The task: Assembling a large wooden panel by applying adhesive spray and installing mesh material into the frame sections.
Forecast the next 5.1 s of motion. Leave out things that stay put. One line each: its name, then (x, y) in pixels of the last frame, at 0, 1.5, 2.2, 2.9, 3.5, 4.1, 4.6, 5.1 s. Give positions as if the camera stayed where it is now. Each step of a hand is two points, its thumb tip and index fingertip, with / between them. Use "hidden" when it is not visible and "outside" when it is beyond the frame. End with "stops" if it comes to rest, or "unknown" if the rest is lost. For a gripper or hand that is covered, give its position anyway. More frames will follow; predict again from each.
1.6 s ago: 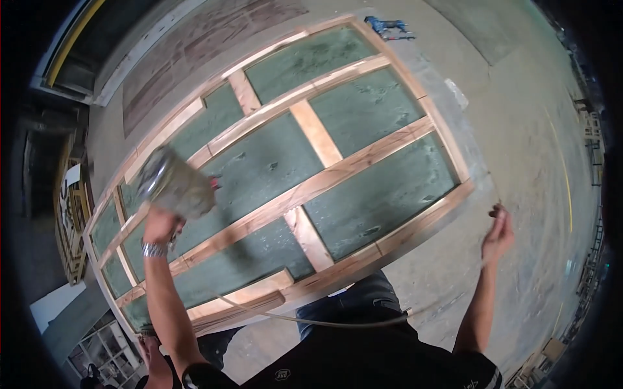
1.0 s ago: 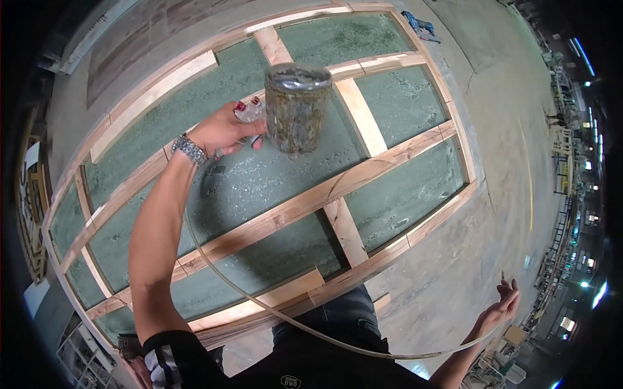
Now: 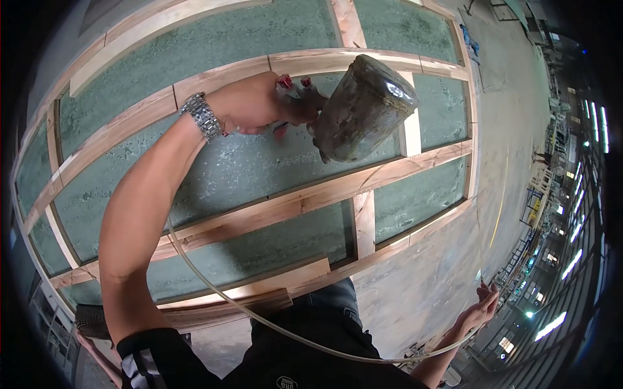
metal spray gun with cup: (350, 109) (401, 103) (243, 148) (133, 212) (85, 237) (62, 246) (51, 251) (45, 266)
translucent air hose: (302, 339) (325, 342) (309, 341) (303, 355) (287, 359) (281, 373) (273, 368) (249, 380)
left hand: (316, 117)/(305, 117) (363, 106)/(353, 106) (237, 146)/(225, 141) (146, 203)/(141, 208) (100, 234)/(97, 243) (73, 257)/(74, 265) (58, 268)/(60, 276) (51, 285)/(52, 282)
right hand: (497, 293)/(493, 283) (498, 289)/(494, 280) (498, 275)/(495, 264) (495, 259)/(490, 248) (487, 235)/(485, 219) (468, 200)/(464, 184) (447, 184)/(444, 170) (377, 218)/(376, 210)

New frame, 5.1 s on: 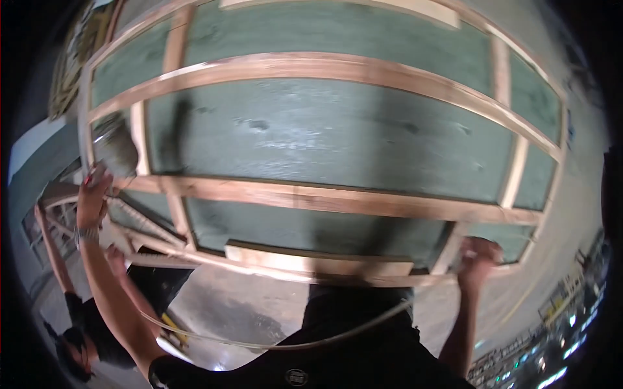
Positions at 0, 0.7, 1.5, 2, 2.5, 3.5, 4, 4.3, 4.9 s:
metal spray gun with cup: (111, 156) (188, 215) (560, 286) (540, 268) (535, 256) stops
translucent air hose: (287, 347) (315, 287) (452, 289) (434, 279) hidden hidden hidden hidden hidden
long brown honeycomb mesh strip: (122, 206) (122, 206) (122, 206) (122, 206) (122, 206) (122, 206) (122, 206) (122, 206) (259, 101)
left hand: (106, 177)/(108, 174) (200, 204)/(215, 195) (538, 266)/(532, 255) (522, 260)/(524, 247) (512, 256)/(514, 239) (465, 273)/(462, 256) (386, 293)/(378, 283) (377, 324)/(366, 314) (232, 356)/(230, 318)
right hand: (467, 248)/(470, 241) (375, 191)/(388, 197) (515, 328)/(511, 330) (469, 324)/(477, 318) (473, 305)/(472, 302) (480, 279)/(478, 279) (473, 271)/(472, 265) (466, 265)/(463, 256) (420, 233)/(403, 221)

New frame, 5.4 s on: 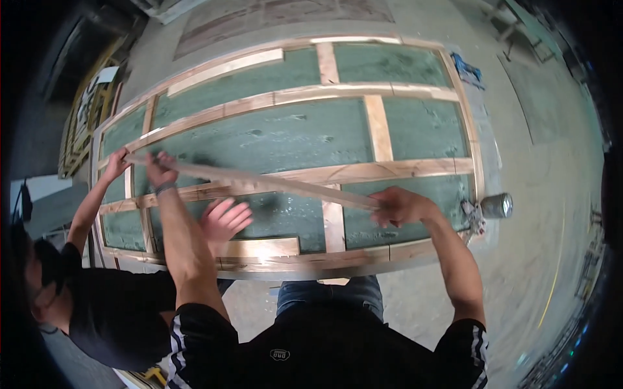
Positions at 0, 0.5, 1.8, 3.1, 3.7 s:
metal spray gun with cup: (489, 209) (489, 209) (489, 209) (488, 145) (500, 177)
translucent air hose: hidden hidden hidden (378, 315) (419, 333)
long brown honeycomb mesh strip: (248, 179) (317, 202) (343, 170) (284, 157) (284, 157)
left hand: (151, 150)/(159, 151) (151, 189)/(156, 191) (208, 184)/(214, 194) (490, 174)/(473, 171) (501, 200)/(480, 202)
right hand: (376, 222)/(370, 219) (444, 200)/(445, 181) (423, 184)/(434, 163) (493, 331)/(492, 331) (513, 268)/(512, 264)

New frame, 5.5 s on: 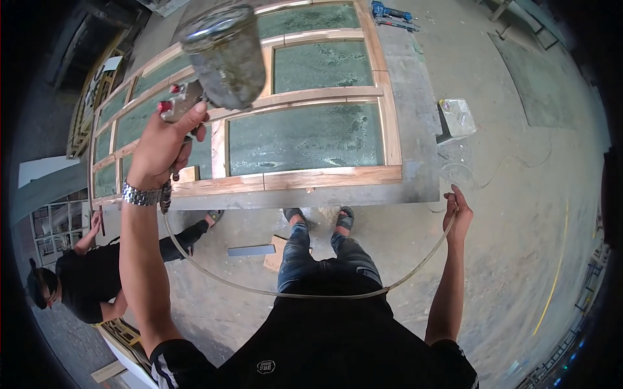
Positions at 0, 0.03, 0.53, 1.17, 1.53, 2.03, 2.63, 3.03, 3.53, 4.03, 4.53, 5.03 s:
metal spray gun with cup: (214, 73) (224, 70) (268, 59) (134, 126) (112, 145) (97, 157) (91, 159) (116, 139) (273, 53) (309, 56) (328, 54) (401, 64)
translucent air hose: (311, 297) (313, 297) (326, 298) (288, 293) (270, 290) (252, 276) (233, 258) (228, 269) (311, 280) (345, 282) (353, 285) (414, 322)
left hand: (202, 104)/(201, 122) (210, 102)/(208, 120) (249, 90)/(240, 112) (136, 151)/(141, 164) (116, 165)/(122, 176) (103, 173)/(108, 183) (97, 172)/(101, 180) (120, 159)/(124, 167) (259, 80)/(257, 91) (300, 76)/(291, 93) (320, 74)/(307, 93) (399, 102)/(391, 112)
right hand: (453, 196)/(454, 187) (454, 197)/(455, 187) (460, 206)/(461, 197) (445, 185)/(446, 176) (435, 180)/(437, 170) (422, 177)/(422, 166) (408, 184)/(409, 171) (424, 200)/(424, 185) (456, 244)/(459, 232) (462, 258)/(466, 248) (465, 254)/(468, 245) (461, 292)/(465, 279)

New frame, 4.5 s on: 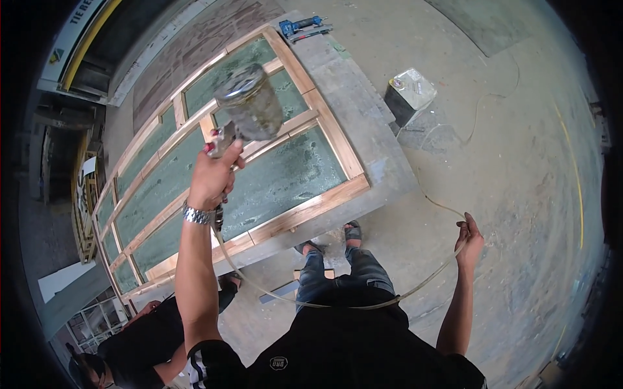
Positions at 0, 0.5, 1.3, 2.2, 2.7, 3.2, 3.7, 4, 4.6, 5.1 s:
metal spray gun with cup: (243, 112) (316, 81) (392, 150) stops
translucent air hose: (346, 307) (430, 315) (421, 172) (361, 60) stops
long brown honeycomb mesh strip: (248, 154) (248, 154) (248, 154) (199, 172) (221, 156) (206, 153) (199, 156) (194, 129) (207, 146) (211, 149)
left hand: (241, 138)/(241, 158) (326, 122)/(326, 134) (293, 149)/(282, 145) (270, 158)/(268, 147) (263, 159)/(263, 147) (257, 152)/(258, 150) (247, 144)/(243, 139) (236, 115)/(231, 111) (265, 129)/(261, 120) (273, 132)/(264, 123)
right hand: (467, 224)/(467, 214) (481, 258)/(481, 243) (385, 201)/(393, 196) (397, 183)/(414, 168) (384, 182)/(394, 172) stops

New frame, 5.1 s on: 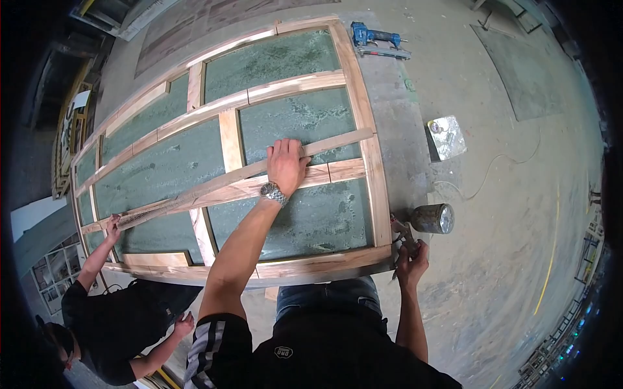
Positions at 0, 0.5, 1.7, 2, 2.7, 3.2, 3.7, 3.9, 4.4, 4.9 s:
metal spray gun with cup: (422, 224) (438, 224) (268, 129) (290, 119) (172, 195) (269, 157) (219, 191) (155, 224) (137, 235) (130, 234)
translucent air hose: (467, 197) hidden (343, 300) (343, 322) (326, 325) (350, 334) (349, 327) (337, 322) (339, 323) (329, 315)
long brown honeycomb mesh strip: (234, 177) (223, 185) (278, 289) stops
left hand: (306, 159)/(299, 148) (303, 161)/(294, 144) (255, 185)/(250, 205) (274, 175)/(263, 179) (180, 244)/(184, 264) (253, 224)/(247, 249) (199, 256)/(201, 278) (161, 270)/(168, 288) (146, 276)/(154, 290) (138, 273)/(142, 283)
right hand: (405, 248)/(416, 240) (413, 247)/(418, 242) (483, 253)/(483, 246) (467, 232)/(465, 222) (454, 215)/(449, 206) (460, 224)/(458, 211) (452, 213)/(449, 201) (451, 212)/(448, 200) (443, 210)/(438, 197) (447, 215)/(445, 201)

